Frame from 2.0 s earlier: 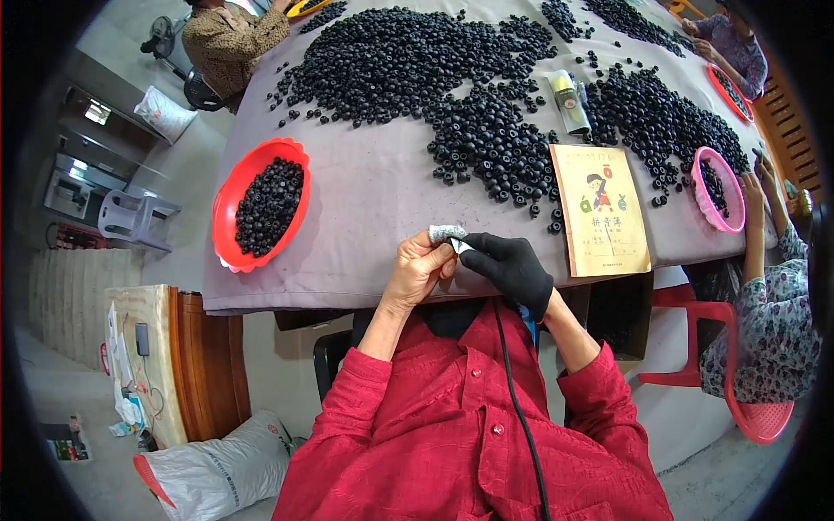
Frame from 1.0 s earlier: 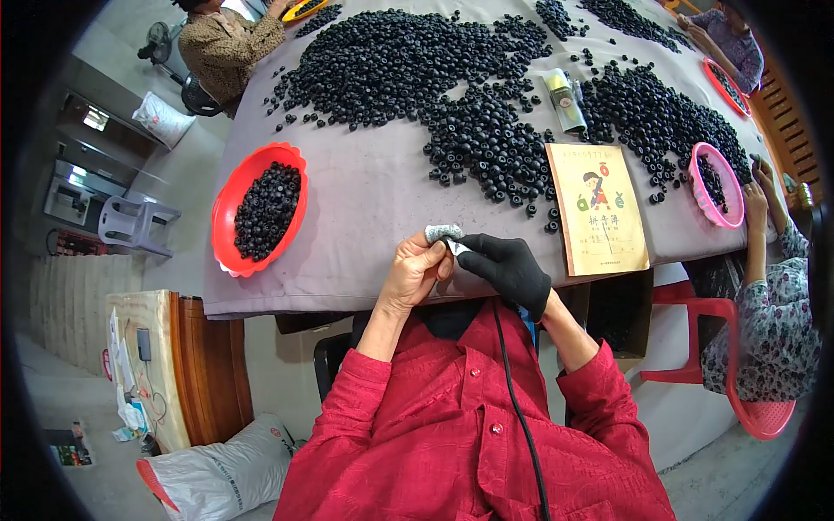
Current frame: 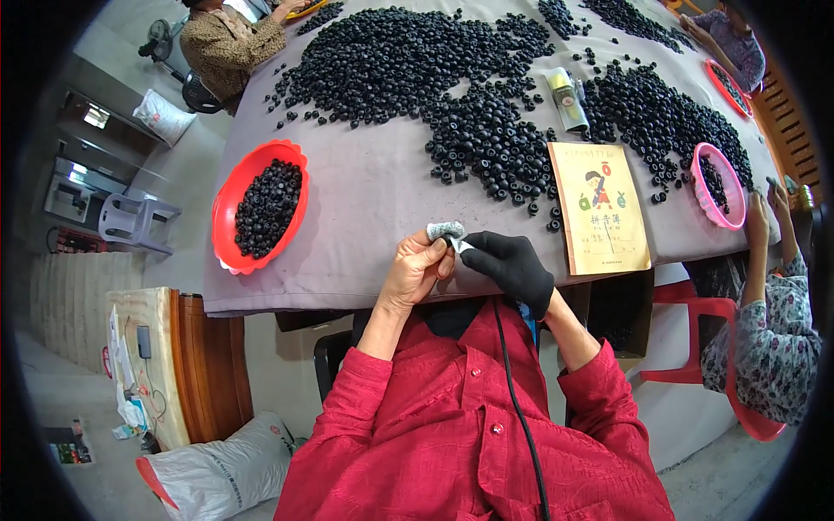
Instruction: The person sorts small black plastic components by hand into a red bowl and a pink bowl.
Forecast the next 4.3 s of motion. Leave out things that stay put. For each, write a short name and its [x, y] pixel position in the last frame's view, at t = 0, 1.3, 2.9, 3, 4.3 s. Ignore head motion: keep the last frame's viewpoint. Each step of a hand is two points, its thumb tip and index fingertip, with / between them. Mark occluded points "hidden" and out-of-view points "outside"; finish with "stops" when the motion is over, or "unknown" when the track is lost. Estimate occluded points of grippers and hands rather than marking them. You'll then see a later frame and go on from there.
small trimming knife: [461, 246] [464, 239] [484, 222] [485, 224] [462, 247]
left hand: [441, 239]/[455, 234] [280, 198]/[279, 194] [453, 226]/[462, 226] [455, 229]/[464, 229] [447, 239]/[454, 228]
right hand: [470, 252]/[464, 243] [470, 250]/[467, 240] [479, 235]/[480, 220] [478, 236]/[481, 219] [468, 259]/[464, 237]

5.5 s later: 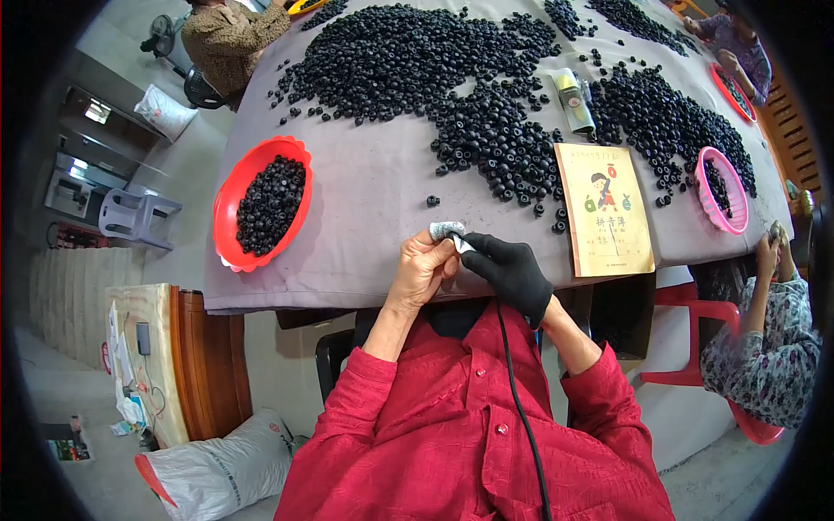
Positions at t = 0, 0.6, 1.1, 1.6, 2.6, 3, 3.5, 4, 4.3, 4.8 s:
small trimming knife: [463, 245] [462, 245] [464, 245] [465, 242] [466, 241] [487, 224] [485, 229] [474, 237] [468, 243] [465, 245]
small black plastic component: [433, 201] [433, 201] [433, 201] [433, 201] [435, 198] [469, 232] [472, 252] [457, 234] stops
left hand: [451, 239]/[458, 230] [449, 238]/[458, 230] [450, 239]/[459, 230] [430, 240]/[437, 231] [437, 205]/[438, 189] [461, 230]/[469, 222] [469, 254]/[472, 252] [455, 236]/[459, 227] stops
right hand: [470, 258]/[464, 238] [472, 257]/[465, 239] [471, 256]/[465, 239] [471, 256]/[467, 241] [471, 256]/[469, 239] [479, 246]/[483, 223] [477, 249]/[483, 221] [477, 251]/[475, 228] [472, 257]/[468, 234] [471, 258]/[467, 234]

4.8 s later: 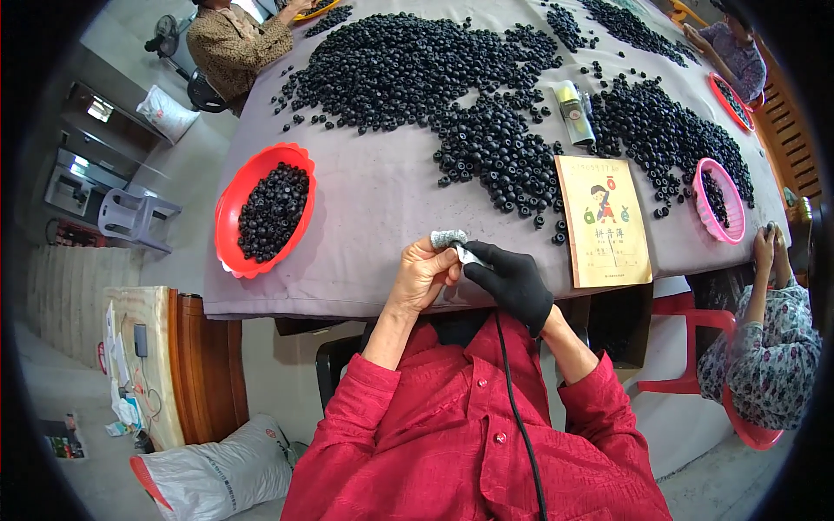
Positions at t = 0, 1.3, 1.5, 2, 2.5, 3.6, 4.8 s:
small trimming knife: [467, 255] [467, 255] [465, 260] [465, 258] [467, 254] [480, 244] [468, 254]
left hand: [454, 248]/[460, 241] [461, 257]/[465, 248] [458, 256]/[463, 246] [452, 257]/[458, 247] [287, 204]/[281, 196] [458, 239]/[465, 243] [451, 239]/[462, 237]
right hand: [472, 269]/[468, 245] [474, 267]/[468, 251] [475, 269]/[469, 253] [475, 270]/[470, 254] [474, 265]/[471, 250] [483, 256]/[476, 244] [471, 269]/[469, 245]

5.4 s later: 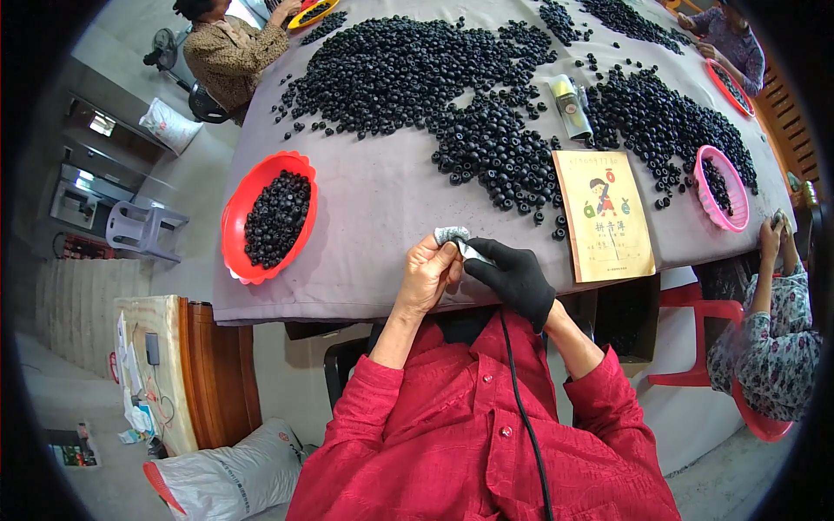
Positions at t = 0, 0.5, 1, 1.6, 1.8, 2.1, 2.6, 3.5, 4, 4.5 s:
small trimming knife: [469, 251] [467, 251] [466, 249] [468, 252] [466, 253] [474, 247] [470, 248] [484, 235] [488, 239] [467, 254]
small black plastic component: hidden hidden hidden hidden hidden hidden hidden [457, 224] [469, 248] [456, 242]
left hand: [453, 242]/[463, 237] [454, 245]/[465, 240] [456, 248]/[466, 242] [454, 245]/[464, 237] [453, 249]/[463, 241] [337, 233]/[336, 223] [411, 204]/[406, 194] [454, 225]/[460, 231] [468, 253]/[472, 248] [452, 245]/[459, 238]
right hand: [474, 265]/[469, 242] [476, 264]/[467, 245] [473, 261]/[467, 245] [475, 265]/[470, 245] [473, 264]/[469, 246] [477, 262]/[475, 244] [474, 263]/[473, 245] [482, 250]/[480, 237] [480, 251]/[483, 235] [471, 267]/[468, 245]

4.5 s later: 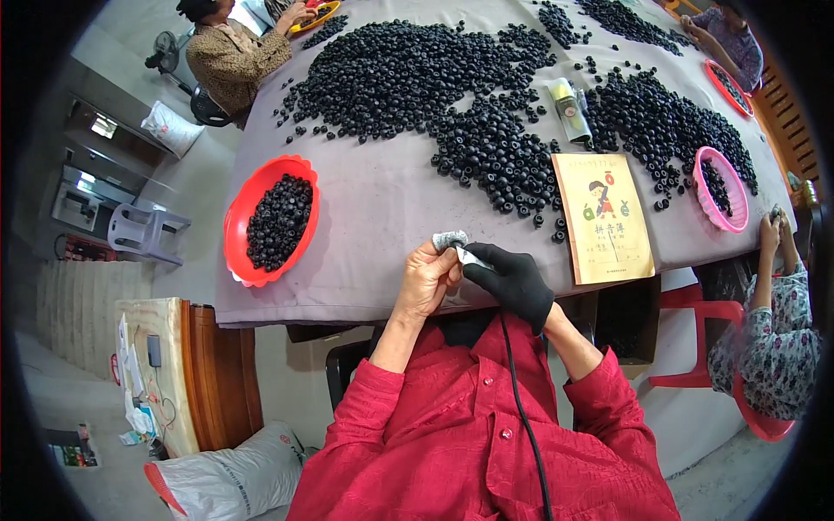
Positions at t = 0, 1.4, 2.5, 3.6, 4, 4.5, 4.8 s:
small trimming knife: [468, 257] [465, 254] [475, 254] [477, 245] [494, 231] [488, 239] [478, 247]
small black plastic component: [456, 245] [453, 249] [340, 230] hidden hidden hidden hidden
small black plastic component: hidden hidden hidden [465, 177] [472, 239] [472, 246] [462, 239]
left hand: [452, 248]/[460, 241] [455, 253]/[463, 246] [339, 233]/[340, 222] [469, 183]/[457, 173] [468, 237]/[474, 240] [471, 246]/[477, 243] [457, 239]/[466, 236]
right hand: [472, 269]/[468, 247] [472, 265]/[466, 250] [480, 264]/[476, 252] [481, 259]/[478, 248] [488, 242]/[489, 230] [483, 250]/[486, 232] [478, 268]/[474, 248]

